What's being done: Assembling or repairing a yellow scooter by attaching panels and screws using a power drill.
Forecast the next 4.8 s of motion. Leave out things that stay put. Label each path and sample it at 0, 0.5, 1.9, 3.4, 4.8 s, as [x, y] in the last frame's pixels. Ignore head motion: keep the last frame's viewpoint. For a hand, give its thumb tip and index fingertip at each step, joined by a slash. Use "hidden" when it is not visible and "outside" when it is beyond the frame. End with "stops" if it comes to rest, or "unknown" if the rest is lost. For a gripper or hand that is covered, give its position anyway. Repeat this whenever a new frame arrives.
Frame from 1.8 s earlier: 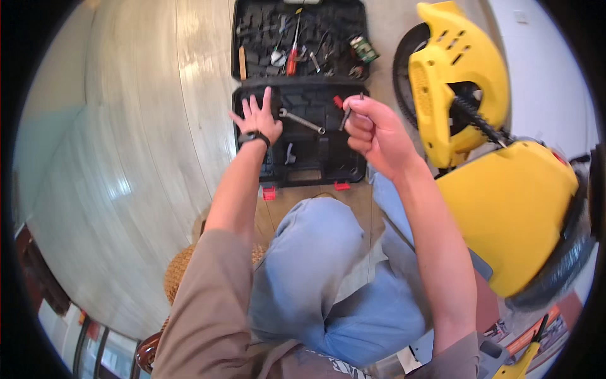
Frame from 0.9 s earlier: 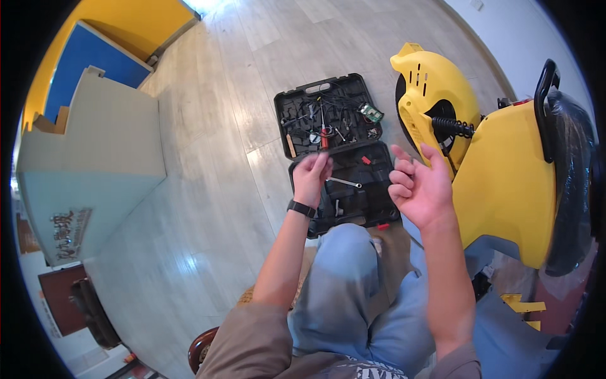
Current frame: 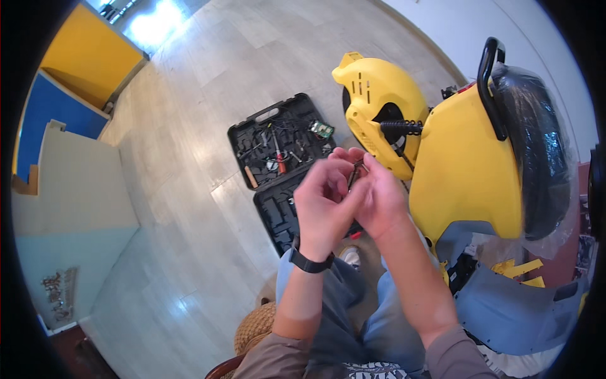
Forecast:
dark metal screwdriver bits: [355, 174] [357, 160] [346, 176] [344, 176] [338, 176]
left hand: [360, 181]/[351, 169] [357, 181]/[350, 169] [343, 177]/[338, 164] [338, 177]/[332, 164] [333, 178]/[329, 166]
right hand: [366, 153]/[352, 153] [356, 158]/[341, 154] [346, 177]/[346, 164] [338, 181]/[342, 164] [334, 181]/[339, 168]

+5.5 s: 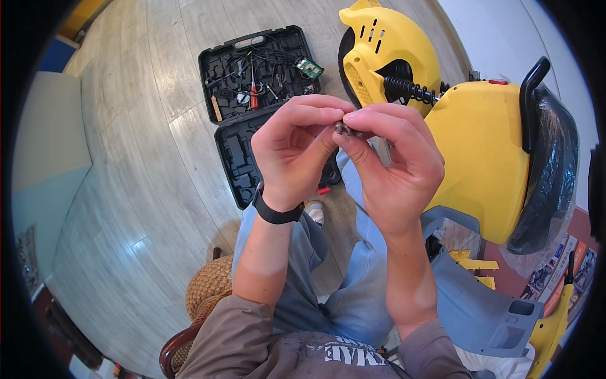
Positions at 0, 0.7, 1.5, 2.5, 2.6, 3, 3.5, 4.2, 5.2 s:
dark metal screwdriver bits: [347, 129] [346, 128] [346, 126] [336, 125] [334, 125] [350, 117] [343, 117] [338, 125] [346, 120]
silver screwdriver bit: hidden hidden hidden hidden hidden [336, 125] [321, 123] [322, 132] [325, 127]
left hand: [343, 131]/[336, 116] [339, 131]/[334, 114] [343, 130]/[335, 114] [336, 129]/[325, 114] [334, 129]/[322, 115] [346, 132]/[335, 117] [326, 122]/[307, 111] stops
right hand: [339, 134]/[356, 118] [342, 134]/[353, 117] [347, 130]/[352, 115] [338, 129]/[343, 117] [336, 129]/[342, 115] [348, 122]/[362, 107] [340, 128]/[349, 107] [339, 132]/[344, 114] [346, 130]/[351, 112]

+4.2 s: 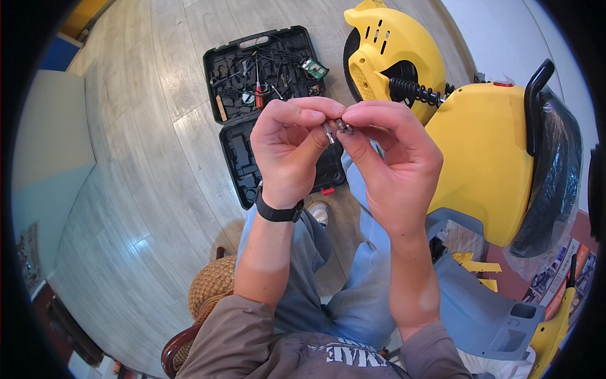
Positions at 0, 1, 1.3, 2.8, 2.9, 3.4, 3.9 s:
dark metal screwdriver bits: [345, 126] [353, 122] [363, 111] [352, 132] [353, 132] [355, 125] [395, 105]
silver screwdriver bit: [329, 133] [331, 128] [332, 119] [326, 124] [328, 124] [326, 124] [227, 118]
left hand: [330, 128]/[312, 119] [334, 125]/[316, 116] [341, 126]/[323, 112] [337, 126]/[317, 113] [336, 127]/[317, 114] [332, 132]/[313, 118] [249, 121]/[241, 115]
right hand: [345, 133]/[351, 115] [353, 131]/[358, 113] [363, 123]/[370, 105] [343, 138]/[357, 121] [344, 138]/[358, 120] [339, 135]/[352, 117] [412, 102]/[403, 91]

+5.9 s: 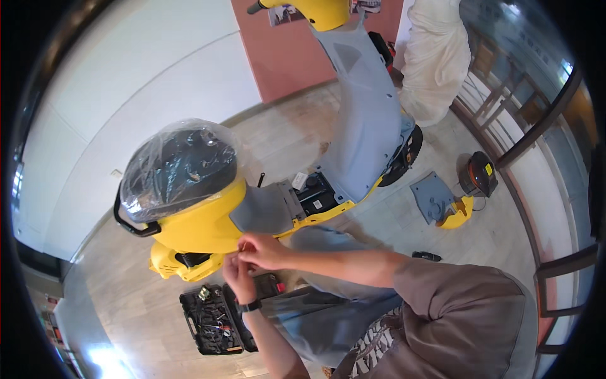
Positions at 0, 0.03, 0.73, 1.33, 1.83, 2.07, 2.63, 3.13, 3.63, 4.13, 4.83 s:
black and red cordless drill: [427, 256] [427, 256] [427, 256] [415, 267] [422, 255] [430, 223] [354, 177] [304, 196] [304, 191] [308, 195] [308, 197]
pointed metal screwdriver bit: hidden hidden hidden [434, 266] [414, 246] [397, 230] [296, 140] [265, 157] [321, 176] stops
left hand: [241, 256]/[242, 254] [246, 247]/[246, 246] [300, 210]/[301, 208] [302, 266]/[307, 265] [323, 250]/[333, 256] [313, 223]/[324, 224] [284, 176]/[290, 173] [277, 175]/[295, 166] [324, 197]/[312, 193] [330, 203]/[319, 201] [329, 207]/[319, 202]
right hand: [240, 257]/[241, 250] [246, 249]/[247, 241] [395, 205]/[394, 202] [399, 270]/[416, 275] [414, 255]/[422, 264] [420, 227]/[430, 223] [352, 198]/[333, 186] [316, 195]/[309, 171] [322, 185]/[315, 170] [316, 197]/[320, 186] [323, 193]/[309, 173]

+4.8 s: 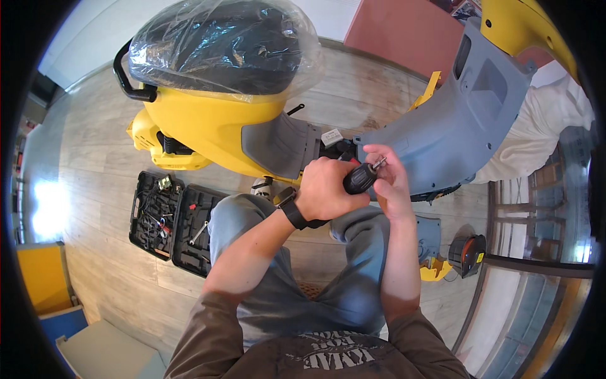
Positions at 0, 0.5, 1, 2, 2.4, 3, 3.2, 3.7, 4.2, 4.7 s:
black and red cordless drill: [356, 175] [356, 174] [364, 186] [367, 186] [353, 200] [348, 199] [334, 185] [370, 174] [420, 179] [416, 177]
pointed metal screwdriver bit: [380, 162] [380, 160] [387, 173] [408, 160] [391, 156] hidden hidden hidden [208, 260] hidden
left hand: [362, 197]/[354, 183] [369, 192]/[358, 178] [370, 206]/[362, 188] [367, 202]/[361, 187] [381, 192]/[373, 177] [354, 150]/[367, 166] [331, 134]/[349, 152] [257, 121]/[263, 116] [212, 259]/[215, 259] [200, 237]/[202, 235]
right hand: [374, 183]/[369, 148] [374, 178]/[370, 154] [376, 201]/[362, 168] [418, 162]/[408, 157] [388, 157]/[385, 151] [365, 163]/[360, 145] [361, 198]/[358, 157] [361, 176]/[377, 158] [392, 176]/[393, 181] [385, 180]/[382, 185]

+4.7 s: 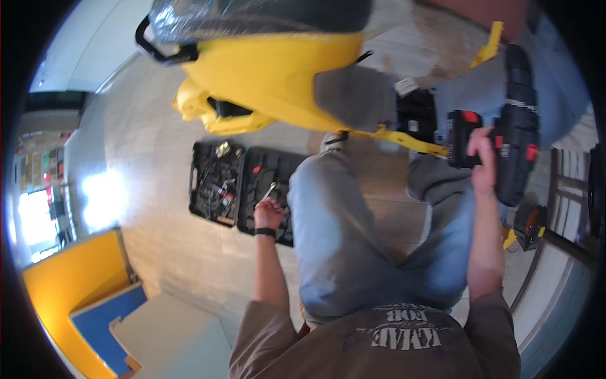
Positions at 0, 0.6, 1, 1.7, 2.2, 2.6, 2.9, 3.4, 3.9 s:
black and red cordless drill: [511, 137] [504, 131] [493, 127] [484, 127] [480, 128] [486, 128] [491, 126] [492, 130] [485, 128]
dark metal screwdriver bits: hidden [424, 48] [422, 37] [425, 43] [430, 45] [441, 50] [451, 49] [466, 61] [462, 65]
left hand: [265, 200]/[267, 199] [420, 55]/[418, 32] [414, 41]/[408, 21] [423, 54]/[419, 33] [431, 52]/[432, 41] [475, 84]/[463, 51] [477, 79]/[471, 43] [480, 89]/[480, 55] [497, 109]/[474, 52]
right hand: [481, 137]/[475, 142] [511, 151]/[482, 107] [500, 159]/[469, 130] [492, 160]/[459, 131] [488, 157]/[455, 134] [492, 159]/[461, 136] [497, 158]/[467, 135] [498, 163]/[471, 146] [497, 165]/[468, 157]

